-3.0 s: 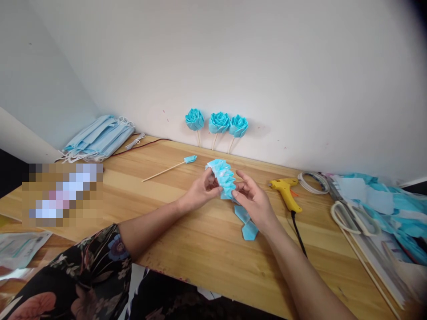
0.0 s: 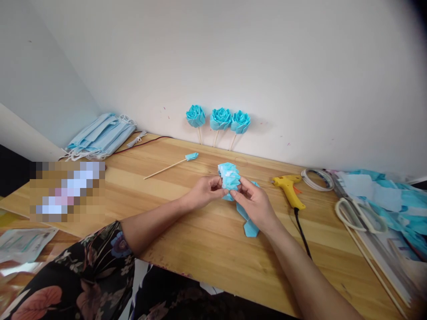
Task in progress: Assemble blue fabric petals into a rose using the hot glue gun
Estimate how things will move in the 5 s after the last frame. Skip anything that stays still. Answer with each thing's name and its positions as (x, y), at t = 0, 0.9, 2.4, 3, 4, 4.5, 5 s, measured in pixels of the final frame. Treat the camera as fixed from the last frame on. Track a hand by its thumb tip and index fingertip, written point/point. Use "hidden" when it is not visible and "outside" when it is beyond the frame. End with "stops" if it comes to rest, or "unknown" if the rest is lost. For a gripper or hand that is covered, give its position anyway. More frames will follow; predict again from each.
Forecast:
strip of joined blue fabric petals: (230, 175) (231, 183) (216, 180) (222, 180) stops
right hand: (230, 190)/(229, 191) (240, 190)/(231, 179) (230, 189)/(227, 174) (225, 193)/(224, 174) (225, 192)/(232, 167) (228, 191)/(234, 167) (230, 188)/(232, 169)

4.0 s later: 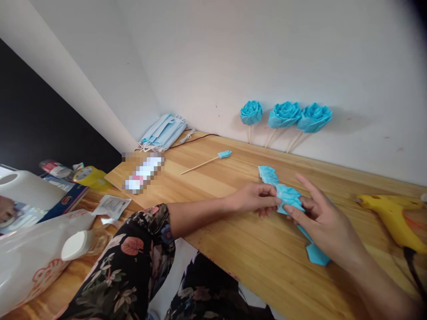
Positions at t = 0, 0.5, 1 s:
left hand: (291, 202)/(274, 204) (285, 193)/(270, 199) (287, 203)/(270, 203)
right hand: (285, 202)/(293, 173) (288, 201)/(296, 173) (293, 198)/(293, 175)

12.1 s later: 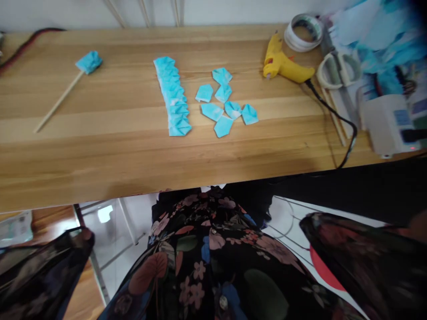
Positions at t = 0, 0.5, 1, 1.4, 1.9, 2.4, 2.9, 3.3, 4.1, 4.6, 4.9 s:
strip of joined blue fabric petals: (173, 96) (173, 96) (173, 96) (175, 96) (180, 101) (180, 115) (179, 107) (184, 108) (181, 99) stops

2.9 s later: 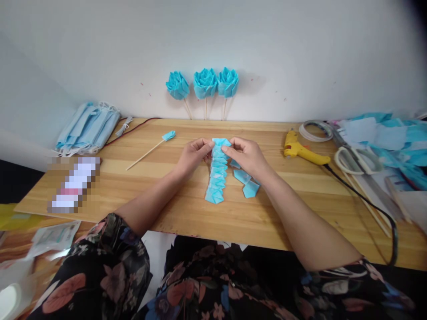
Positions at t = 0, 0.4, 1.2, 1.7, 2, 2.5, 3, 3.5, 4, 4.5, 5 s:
right hand: (221, 148)/(226, 153) (225, 148)/(229, 153) (223, 149)/(228, 155) (226, 144)/(230, 154) (225, 145)/(231, 155) (227, 146)/(232, 157) (228, 143)/(225, 134) (227, 143)/(221, 137) (226, 146)/(221, 137) (229, 143)/(222, 137) (229, 141)/(222, 135)

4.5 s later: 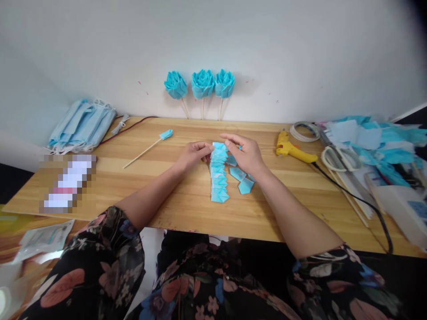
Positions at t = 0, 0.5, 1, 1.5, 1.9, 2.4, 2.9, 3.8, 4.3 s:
strip of joined blue fabric petals: (218, 172) (218, 172) (219, 174) (220, 169) (221, 171) (217, 164) (219, 161) stops
left hand: (216, 147)/(212, 156) (216, 146)/(211, 156) (219, 148)/(214, 155) (217, 144)/(212, 154) (218, 146)/(213, 155) (211, 140)/(208, 151) (215, 146)/(211, 153) (214, 141)/(212, 153) (216, 145)/(212, 152)
right hand: (226, 141)/(219, 136) (226, 140)/(219, 134) (223, 146)/(216, 134) (222, 146)/(221, 128) (222, 149)/(216, 132) (222, 148)/(221, 127) (223, 146)/(225, 123) (225, 144)/(223, 124) (226, 143)/(223, 125)

